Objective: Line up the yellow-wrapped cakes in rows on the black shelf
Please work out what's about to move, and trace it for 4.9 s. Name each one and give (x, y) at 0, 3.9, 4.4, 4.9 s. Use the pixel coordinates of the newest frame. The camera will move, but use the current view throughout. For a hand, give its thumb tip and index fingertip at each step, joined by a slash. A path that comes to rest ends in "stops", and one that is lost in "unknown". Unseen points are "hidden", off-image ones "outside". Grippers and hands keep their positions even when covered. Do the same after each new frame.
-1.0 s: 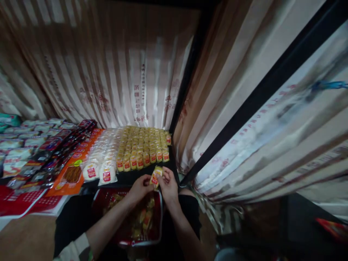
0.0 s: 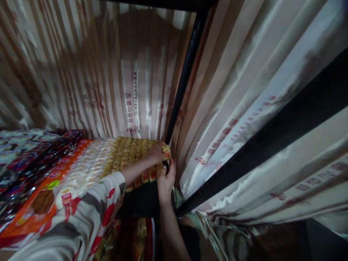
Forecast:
right hand: (165, 167)/(171, 158) (130, 253)/(125, 250) (131, 249)/(128, 238) (130, 246)/(126, 230)

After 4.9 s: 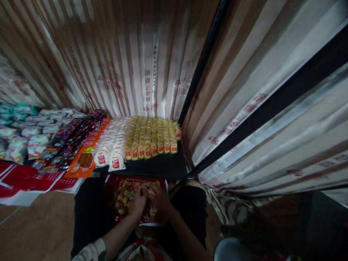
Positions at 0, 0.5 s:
yellow-wrapped cake with red label: (150, 191) (160, 171)
left hand: (148, 193)/(147, 191) (158, 172)/(159, 168)
right hand: (151, 196)/(147, 186) (160, 174)/(160, 164)

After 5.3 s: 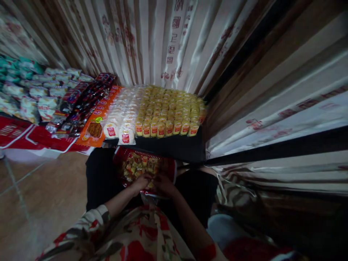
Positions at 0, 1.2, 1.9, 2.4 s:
yellow-wrapped cake with red label: (151, 182) (158, 183) (164, 181) (183, 159)
left hand: (151, 181)/(154, 180) (157, 180)/(157, 171) (160, 183)/(158, 170) (179, 166)/(175, 161)

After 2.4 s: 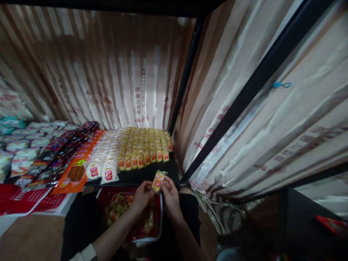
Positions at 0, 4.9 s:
yellow-wrapped cake with red label: (158, 181) (170, 147)
left hand: (156, 189)/(153, 185) (139, 212)/(139, 212)
right hand: (161, 180)/(161, 177) (143, 208)/(139, 200)

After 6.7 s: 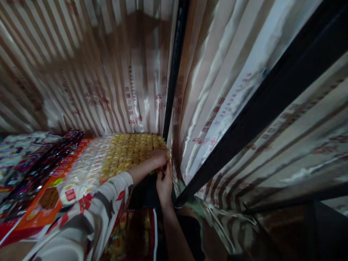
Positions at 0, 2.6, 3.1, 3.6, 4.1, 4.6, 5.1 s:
yellow-wrapped cake with red label: hidden hidden hidden (131, 222) (138, 209) (165, 169) (168, 163)

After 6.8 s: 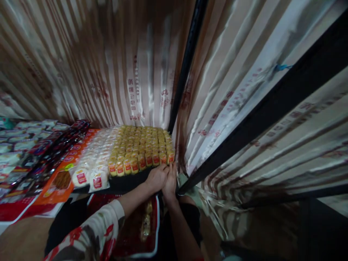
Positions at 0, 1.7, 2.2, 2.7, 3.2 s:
yellow-wrapped cake with red label: hidden hidden (130, 213) (139, 206) (155, 182)
left hand: (167, 174)/(170, 174) (118, 212)/(117, 211) (123, 217)/(129, 209) (137, 209)/(137, 197) (150, 181)/(156, 171)

